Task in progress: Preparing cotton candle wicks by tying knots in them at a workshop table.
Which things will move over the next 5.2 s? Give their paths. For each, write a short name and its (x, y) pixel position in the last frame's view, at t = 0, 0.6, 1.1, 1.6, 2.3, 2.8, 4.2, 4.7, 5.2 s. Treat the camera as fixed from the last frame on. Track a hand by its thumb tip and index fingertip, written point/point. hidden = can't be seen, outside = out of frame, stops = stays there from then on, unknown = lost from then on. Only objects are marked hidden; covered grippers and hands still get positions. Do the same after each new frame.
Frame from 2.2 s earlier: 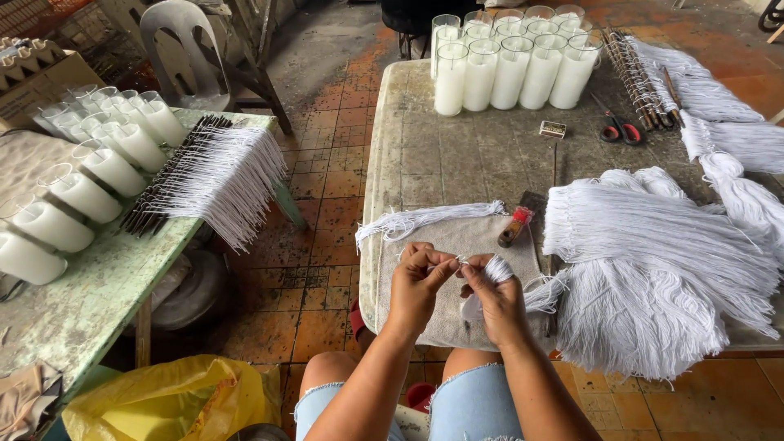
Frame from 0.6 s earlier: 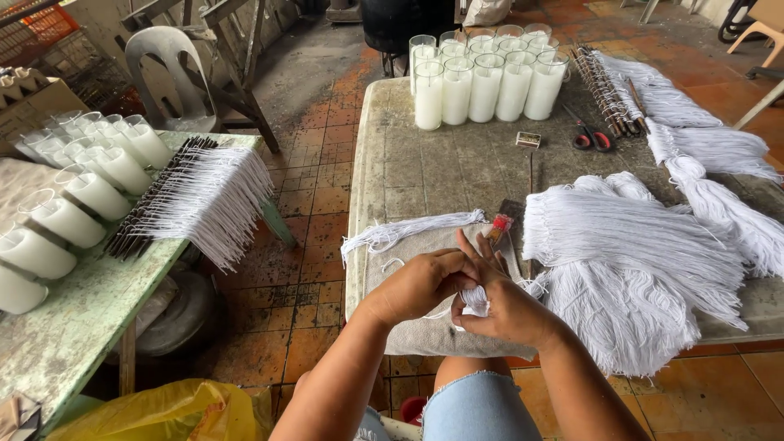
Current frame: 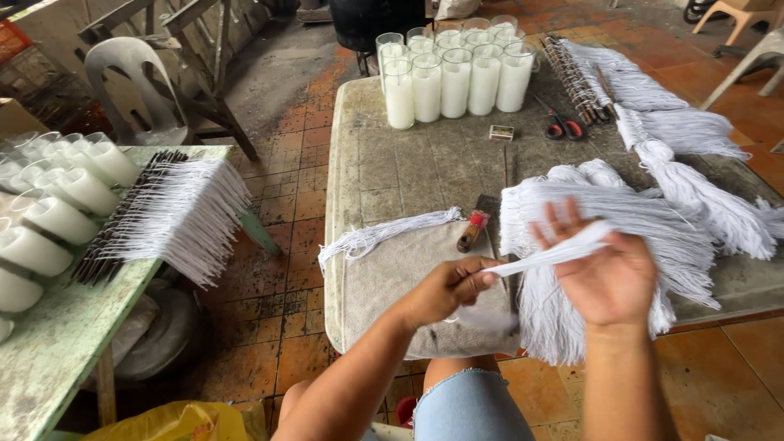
bundle of knotted white wicks: (554, 252) (630, 294) (699, 331) (715, 351) (637, 274) (600, 253) (520, 255) hidden hidden
wooden stick draped with white wicks: (582, 220) (582, 220) (576, 224) (623, 195) (393, 252) (409, 273) (427, 282) (479, 231) outside
scraper with red-banded handle: (478, 220) (435, 187) (407, 188) stops
left hand: (491, 279)/(505, 275) (429, 204)/(437, 186) (501, 257)/(507, 224) (554, 222)/(563, 185) (336, 224)/(347, 199) (344, 270)/(355, 242) (387, 283)/(395, 259) (456, 214)/(499, 168) (754, 136)/(755, 39)

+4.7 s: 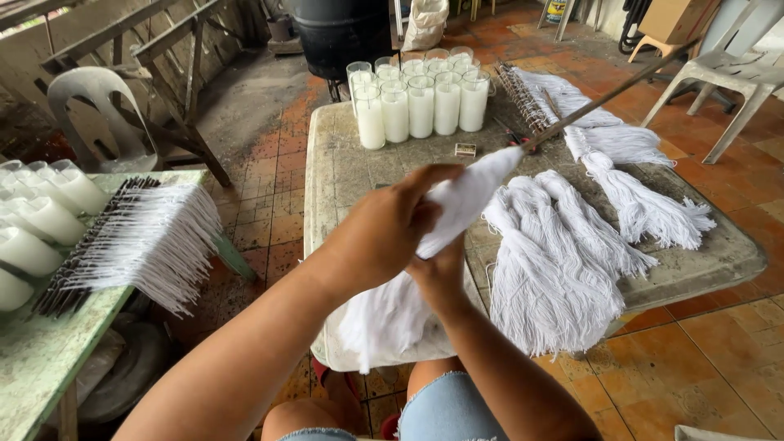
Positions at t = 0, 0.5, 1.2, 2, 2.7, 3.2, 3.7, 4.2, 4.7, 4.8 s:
wooden stick draped with white wicks: (447, 227) (684, 158) (549, 236) (524, 235) stops
small bundle of loose white strings: (362, 241) (362, 241) (362, 241) (354, 245) (330, 252) (346, 213) (365, 218) (363, 243) stops
left hand: (425, 209)/(458, 170) (650, 137)/(643, 65) (407, 224)/(406, 219) (407, 240)/(401, 234) (362, 259)/(353, 254) (357, 210)/(350, 210) (395, 210)/(393, 212) (393, 234)/(393, 241) (397, 237)/(396, 244) (398, 237)/(397, 244)
right hand: (390, 269)/(464, 176) (594, 218)/outside (483, 266)/(485, 238) (406, 287)/(411, 261) (393, 275)/(411, 245) (393, 261)/(413, 231) (416, 248)/(421, 229) (417, 239)/(416, 237) (410, 246)/(410, 247) (412, 246)/(411, 246)

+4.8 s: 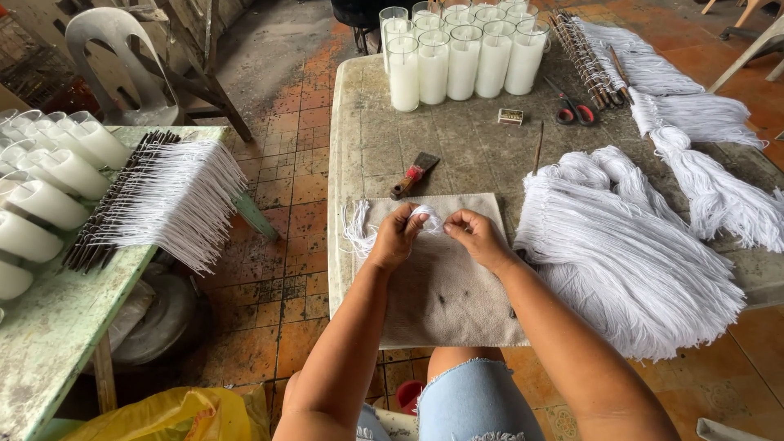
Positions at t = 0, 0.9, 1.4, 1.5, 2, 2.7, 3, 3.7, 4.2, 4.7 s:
small bundle of loose white strings: (392, 222) (365, 226) (371, 224) stops
single white wick string: (442, 224) (469, 241) (493, 254) (499, 255) (479, 261) (480, 263) (483, 266) (474, 257) (436, 287) (427, 297)
left hand: (429, 213)/(427, 221) (425, 201)/(421, 209) (507, 272)/(516, 264) (490, 269)/(493, 264) (385, 262)/(376, 271) (380, 269)/(375, 267) (392, 281)/(389, 281) (361, 282)/(354, 276) (441, 291)/(440, 282) (442, 301)/(442, 297)

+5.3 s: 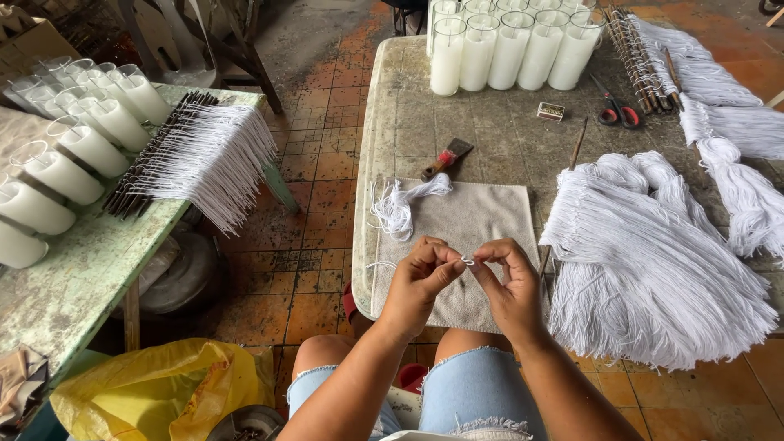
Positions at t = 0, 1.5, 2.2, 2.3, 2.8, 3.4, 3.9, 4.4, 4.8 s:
single white wick string: (468, 261) (535, 230) (533, 220) (532, 221) (530, 221) (539, 233) (591, 252) (586, 267) (586, 270)
single white wick string: hidden hidden (446, 188) (446, 188) (484, 184) (517, 217) (503, 245) (511, 258) (511, 259)
left hand: (464, 264)/(462, 264) (424, 190)/(424, 189) (422, 201)/(421, 189) (424, 202)/(421, 191) (425, 203)/(422, 196) (505, 203)/(517, 195) (411, 237)/(406, 249) (419, 251)/(417, 249) (426, 263)/(425, 262)
right hand: (472, 259)/(473, 258) (517, 159)/(511, 166) (446, 192)/(447, 190) (446, 192)/(446, 189) (555, 171)/(554, 170) (528, 229)/(527, 228) (631, 230)/(633, 233) (636, 243)/(644, 242) (636, 241)/(641, 241)

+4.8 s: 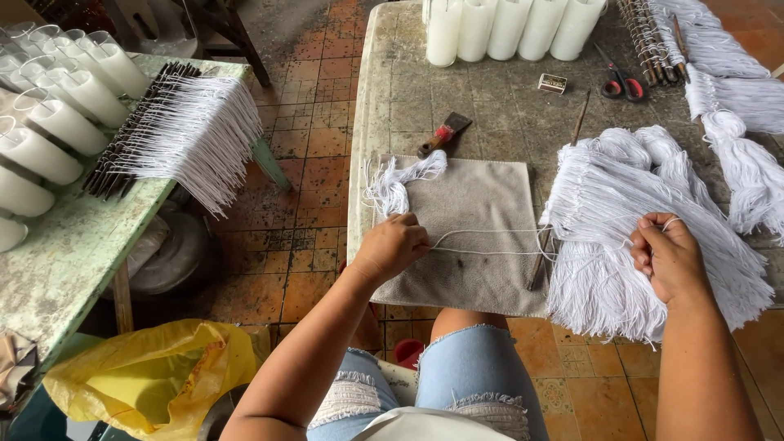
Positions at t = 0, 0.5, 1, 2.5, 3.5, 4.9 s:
single white wick string: (590, 251) (654, 250) (547, 257) (529, 249) (518, 223) hidden
single white wick string: (514, 241) (523, 222) (482, 244) (479, 240) (518, 226) hidden
left hand: (426, 246)/(425, 245) (401, 238)/(398, 232) (494, 247)/(494, 223) (479, 244)/(475, 242) (458, 227)/(459, 228) (417, 173)/(427, 167)
right hand: (644, 222)/(649, 222) (723, 207)/(758, 195) (488, 241)/(511, 207) (491, 243)/(489, 245) (778, 179)/(744, 167) outside/(775, 141)

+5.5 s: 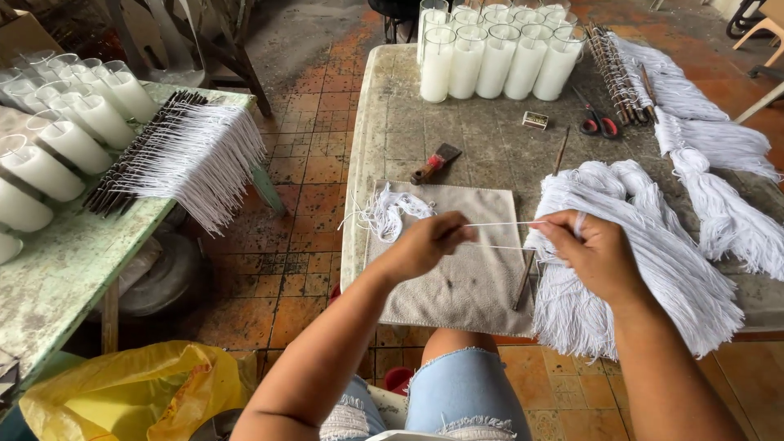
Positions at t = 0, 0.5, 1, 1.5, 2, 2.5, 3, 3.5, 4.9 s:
single white wick string: (578, 224) (599, 249) (618, 265) (614, 268) (573, 265) (519, 261) (513, 263) (520, 262) (537, 244)
single white wick string: (500, 233) (482, 267) (486, 261) (490, 273) (487, 257) (472, 266) (471, 255) (473, 259) (535, 248)
left hand: (470, 234)/(472, 243) (406, 248)/(405, 244) (395, 254)/(393, 253) (396, 277)/(391, 273) (384, 256)/(382, 257) (473, 268)/(470, 264) (466, 257)/(463, 252) (469, 260)/(466, 257) (483, 280)/(480, 286)
right hand: (543, 230)/(537, 229) (572, 252)/(570, 255) (613, 248)/(620, 255) (601, 249)/(609, 254) (591, 242)/(602, 239) (481, 263)/(479, 260) (480, 267)/(477, 267) (479, 261)/(480, 255) (583, 209)/(556, 182)

